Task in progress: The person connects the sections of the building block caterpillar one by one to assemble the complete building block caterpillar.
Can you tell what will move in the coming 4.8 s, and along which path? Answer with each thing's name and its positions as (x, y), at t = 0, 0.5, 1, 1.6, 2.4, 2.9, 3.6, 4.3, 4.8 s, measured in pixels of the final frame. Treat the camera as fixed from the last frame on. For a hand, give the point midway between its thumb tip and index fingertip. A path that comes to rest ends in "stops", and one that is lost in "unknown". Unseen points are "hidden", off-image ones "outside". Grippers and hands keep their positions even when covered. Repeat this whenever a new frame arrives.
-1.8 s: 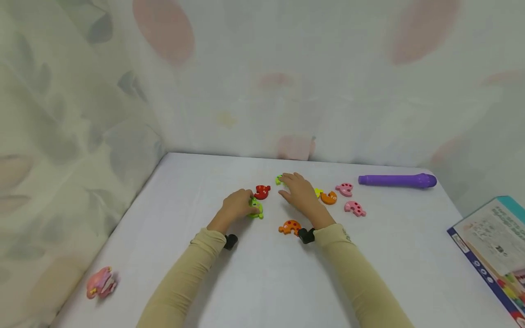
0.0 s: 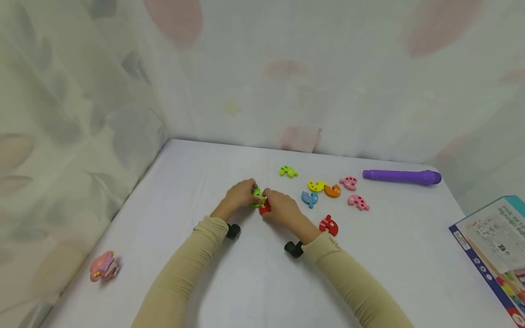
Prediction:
orange spotted caterpillar block: (296, 219) (296, 219) (296, 219) (295, 219) (294, 220) (286, 217) (273, 212) stops
right hand: (257, 207) (256, 209) (252, 209) (265, 207) (287, 224) (278, 221) (267, 215) (268, 217) (290, 202)

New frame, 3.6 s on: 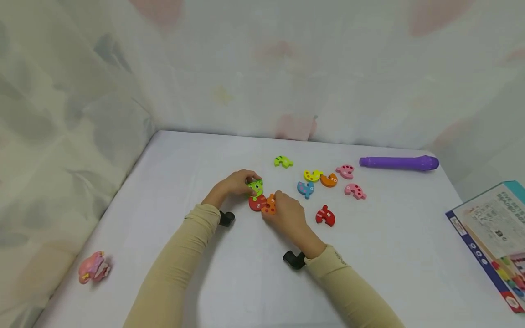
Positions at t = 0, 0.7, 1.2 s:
right hand: (263, 209) (263, 211) (285, 195)

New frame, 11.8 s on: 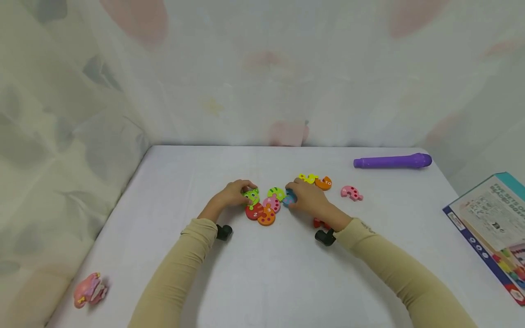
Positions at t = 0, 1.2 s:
right hand: (281, 199) (303, 180)

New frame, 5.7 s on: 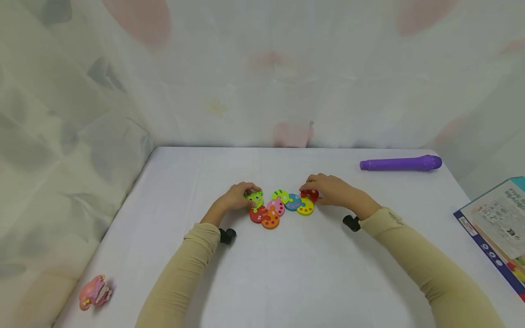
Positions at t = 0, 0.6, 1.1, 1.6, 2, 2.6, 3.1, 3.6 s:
pink spotted caterpillar block: hidden hidden hidden hidden hidden (349, 192) (314, 185) (311, 182)
right hand: (304, 198) (302, 199) (317, 185) (324, 189) (338, 196) (342, 193) (306, 187) (305, 185)

